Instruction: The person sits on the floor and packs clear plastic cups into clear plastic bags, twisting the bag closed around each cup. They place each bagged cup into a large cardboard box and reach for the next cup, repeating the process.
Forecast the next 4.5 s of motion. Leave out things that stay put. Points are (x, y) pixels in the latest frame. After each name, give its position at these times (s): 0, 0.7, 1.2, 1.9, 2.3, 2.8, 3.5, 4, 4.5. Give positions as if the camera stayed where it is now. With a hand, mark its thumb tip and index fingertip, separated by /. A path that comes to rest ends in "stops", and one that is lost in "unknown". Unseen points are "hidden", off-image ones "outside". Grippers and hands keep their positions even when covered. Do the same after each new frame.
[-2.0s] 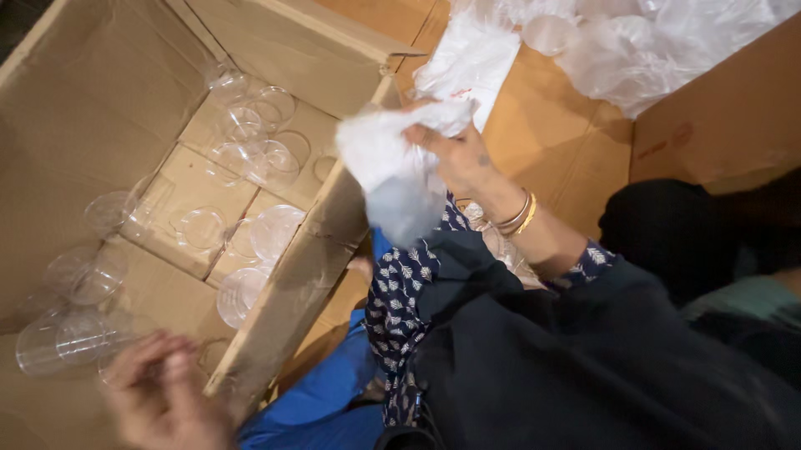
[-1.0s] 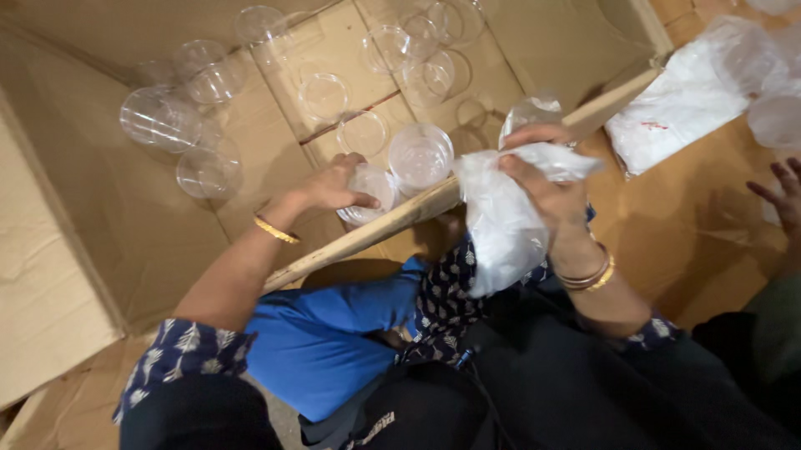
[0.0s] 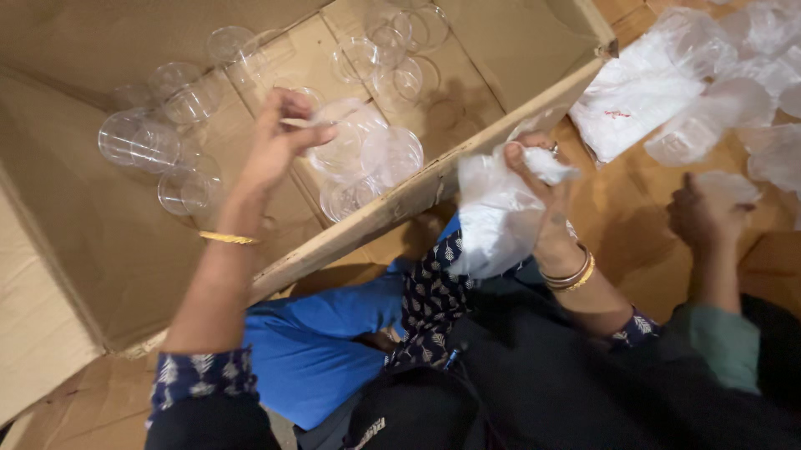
bunch of clear plastic bags: (501, 206) (497, 231) (536, 241) (519, 114) (527, 130) (530, 192) (567, 181) (596, 173) (568, 207)
clear plastic bag: hidden hidden (478, 306) (409, 140) (407, 159) (461, 239) (761, 152) hidden hidden
clear plastic cup: (348, 138) (412, 153) (412, 153) (412, 153) (420, 143) (517, 226) hidden hidden hidden
left hand: (330, 139)/(308, 113) (474, 224)/(467, 215) (376, 229)/(376, 226) (358, 162)/(362, 162) (342, 130)/(345, 132) (409, 175)/(414, 176) (449, 232)/(450, 222) (355, 169)/(351, 162) (376, 193)/(375, 144)
right hand: (509, 152)/(508, 150) (476, 170)/(478, 175) (496, 216)/(522, 216) (407, 126)/(415, 125) (428, 94)/(427, 99) (463, 159)/(460, 150) unknown

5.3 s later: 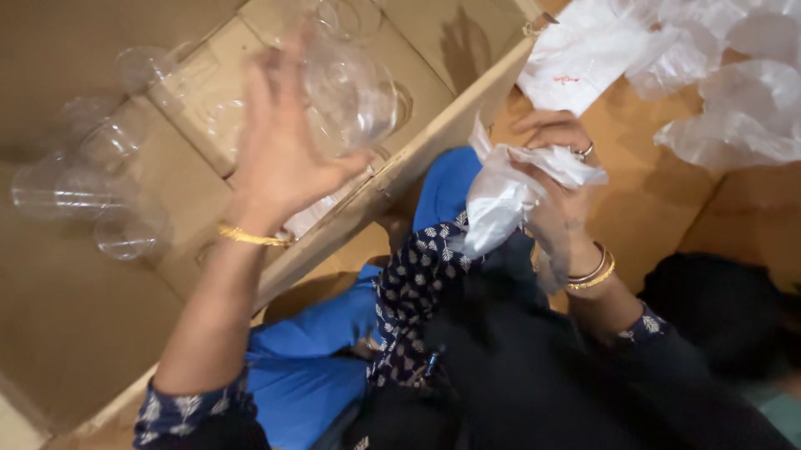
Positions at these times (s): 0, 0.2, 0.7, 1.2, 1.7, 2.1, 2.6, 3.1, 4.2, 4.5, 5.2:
bunch of clear plastic bags: (511, 194) (504, 176) (398, 89) (471, 43) (407, 82) (406, 134) (337, 122) (327, 159) (344, 322) (346, 309) (373, 299)
clear plastic cup: (344, 98) (304, 101) (273, 220) (273, 220) (273, 220) hidden hidden hidden hidden hidden hidden
clear plastic cup: (357, 122) (357, 122) (357, 122) (354, 125) (267, 218) stops
clear plastic cup: hidden (352, 179) (352, 179) (352, 179) (355, 180) (379, 160) (248, 171) (223, 221) (211, 217) stops
clear plastic cup: (131, 228) (131, 228) (131, 228) (131, 228) (131, 228) (131, 228) (145, 236) (77, 178) (163, 256) stops
left hand: (356, 156)/(286, 33) (330, 166)/(296, 61) (286, 203)/(287, 135) (352, 132)/(364, 100) (272, 219)/(273, 186) (146, 202)/(110, 169) (167, 258)/(136, 205) (124, 231)/(7, 121) (293, 318)/(263, 307) (279, 284)/(273, 295) (263, 309)/(279, 310)
right hand: (511, 156)/(532, 149) (508, 143)/(516, 123) (358, 26)/outside (401, 22)/(398, 9) (358, 167)/(336, 153) (374, 170)/(351, 153) (272, 164)/(263, 142) (245, 167)/(241, 148) (324, 238)/(335, 223) (314, 247)/(341, 217) (340, 216)/(346, 231)

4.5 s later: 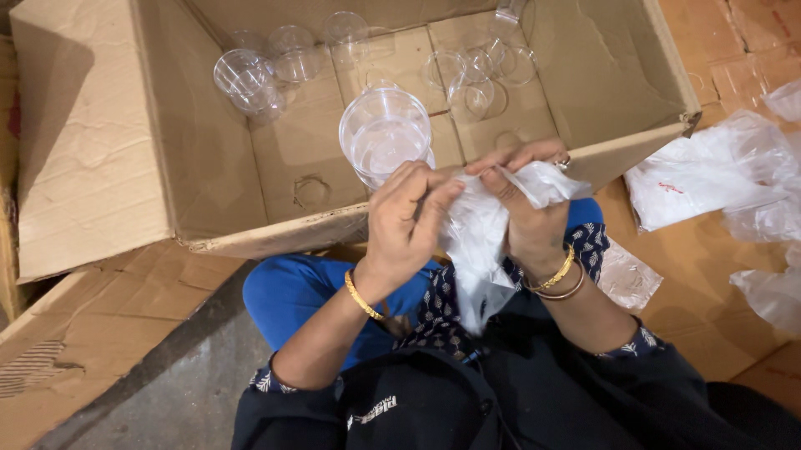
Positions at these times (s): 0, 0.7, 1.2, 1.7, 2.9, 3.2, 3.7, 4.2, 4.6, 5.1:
bunch of clear plastic bags: (486, 231) (485, 249) (524, 240) (492, 183) (586, 225) (616, 238) (520, 249) (512, 257) (532, 254) (527, 244)
clear plastic bag: hidden (450, 243) (435, 274) (424, 184) hidden hidden hidden hidden hidden hidden
clear plastic bag: hidden hidden hidden hidden hidden hidden hidden hidden (472, 301) (477, 272)
clear plastic cup: (384, 129) (384, 129) (384, 129) (399, 107) hidden hidden hidden hidden hidden hidden
left hand: (456, 185)/(445, 192) (415, 206)/(420, 215) (357, 205)/(342, 189) (358, 147)/(352, 132) (417, 223)/(421, 214) (482, 233)/(484, 209) (493, 227)/(483, 201) (472, 214)/(465, 225) (380, 202)/(390, 225) (370, 198)/(370, 190)
right hand: (484, 176)/(516, 165) (500, 172)/(493, 187) (485, 185)/(512, 194) (450, 110)/(442, 111) unknown

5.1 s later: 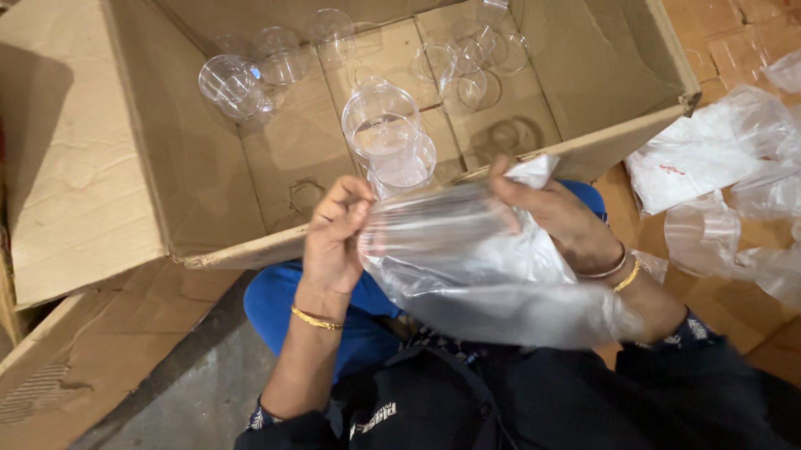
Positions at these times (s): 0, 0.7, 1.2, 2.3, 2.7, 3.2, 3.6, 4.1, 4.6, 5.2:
bunch of clear plastic bags: (526, 244) (508, 190) (502, 248) (479, 213) (495, 244) (503, 204) (513, 207) (525, 211) (537, 215) (648, 193)
clear plastic bag: (476, 275) (404, 243) (401, 252) (420, 178) (419, 267) (469, 271) (509, 269) (532, 243) (520, 320) (599, 336)
clear plastic cup: (380, 121) (380, 121) (380, 121) (380, 121) (392, 185) (408, 214) (425, 234) (456, 237) (465, 254) (497, 256)
left hand: (362, 205)/(362, 197) (355, 201)/(351, 185) (346, 171)/(342, 161) (343, 129)/(347, 115) (344, 172)/(379, 148) (358, 211)/(399, 165) (368, 239)/(410, 187) (414, 265)/(431, 196) (424, 241)/(415, 170) (450, 314)/(455, 217)
right hand: (493, 185)/(495, 193) (482, 155)/(481, 123) (455, 238)/(426, 216) (431, 121)/(433, 114) (453, 198)/(456, 195) (463, 176)/(464, 169) (462, 190)/(464, 183) (459, 190)/(461, 185) (509, 188)/(510, 189) (525, 203)/(548, 197)

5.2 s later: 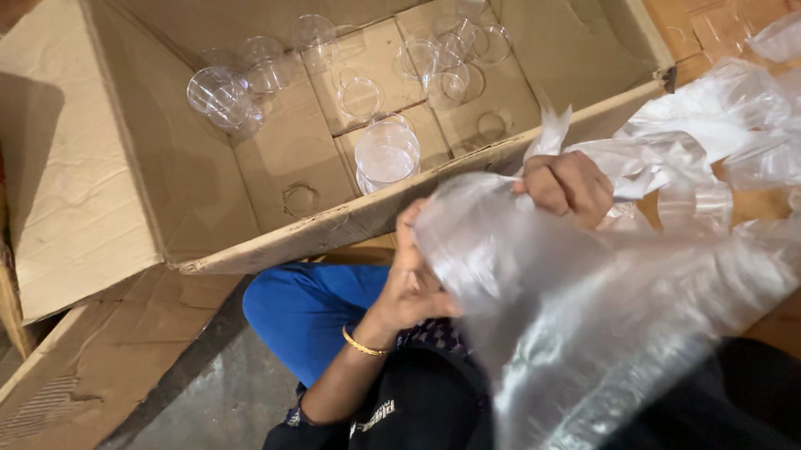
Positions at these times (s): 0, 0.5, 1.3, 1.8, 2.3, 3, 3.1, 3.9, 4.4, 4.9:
bunch of clear plastic bags: (613, 162) (574, 168) (649, 198) (713, 147) (492, 235) (477, 244) (474, 243) (466, 263) (527, 243) (486, 181)
clear plastic bag: (576, 306) (524, 322) (565, 187) (646, 200) (716, 210) stops
clear plastic bag: hidden hidden hidden hidden hidden hidden hidden (443, 223) (455, 260) (400, 162)
clear plastic cup: (476, 238) (481, 303) (565, 184) (635, 199) (692, 212) stops
left hand: (432, 296)/(436, 205) (417, 275)/(457, 244) (453, 250)/(451, 202) (430, 220)/(434, 207) (461, 205)/(454, 187) (448, 205)/(444, 203) (445, 199)/(441, 201) (421, 210)/(428, 219) (381, 235)/(374, 212) (358, 137)/(357, 140)
right hand: (499, 184)/(518, 175) (471, 207)/(487, 203) (630, 192)/(640, 164) (741, 145)/(797, 125) (486, 191)/(498, 189) (468, 196)/(482, 188) (467, 197)/(489, 189) (474, 175)/(465, 189) (481, 205)/(507, 200) (420, 115)/(433, 118)

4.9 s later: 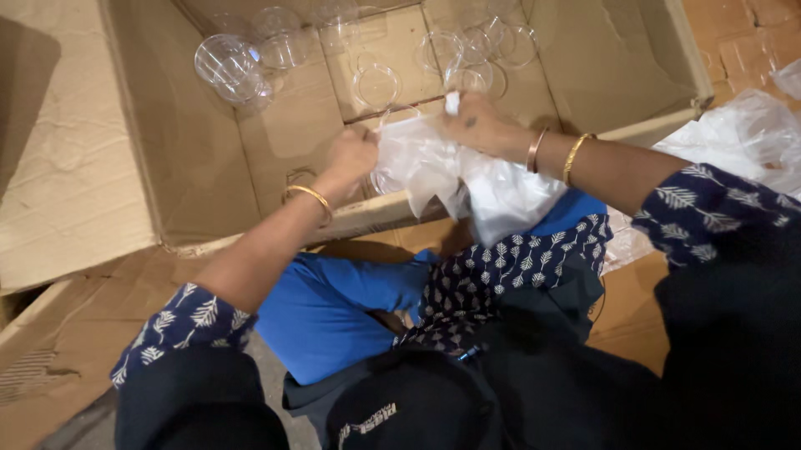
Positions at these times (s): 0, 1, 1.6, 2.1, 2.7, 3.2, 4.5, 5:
bunch of clear plastic bags: (503, 190) (529, 205) (534, 234) (523, 221) (576, 215) (771, 199) (506, 250) (506, 249)
clear plastic bag: (416, 160) (503, 230) (495, 259) (481, 323) (603, 326) hidden (707, 189) (707, 189)
clear plastic bag: hidden hidden hidden hidden hidden hidden (530, 279) (546, 286)
clear plastic cup: (403, 156) (458, 152) (464, 199) (464, 333) (576, 344) hidden hidden hidden
left hand: (374, 129)/(372, 132) (439, 177)/(445, 173) (441, 205)/(450, 159) (467, 309)/(501, 279) (537, 339)/(572, 283) (519, 259)/(526, 228) (478, 211)/(471, 199) (488, 223)/(479, 203)
right hand: (443, 115)/(456, 118) (507, 123)/(489, 133) (506, 161)/(502, 165) (485, 231)/(473, 226) (589, 231)/(585, 223) outside (524, 201)/(545, 189) (526, 201)/(540, 191)

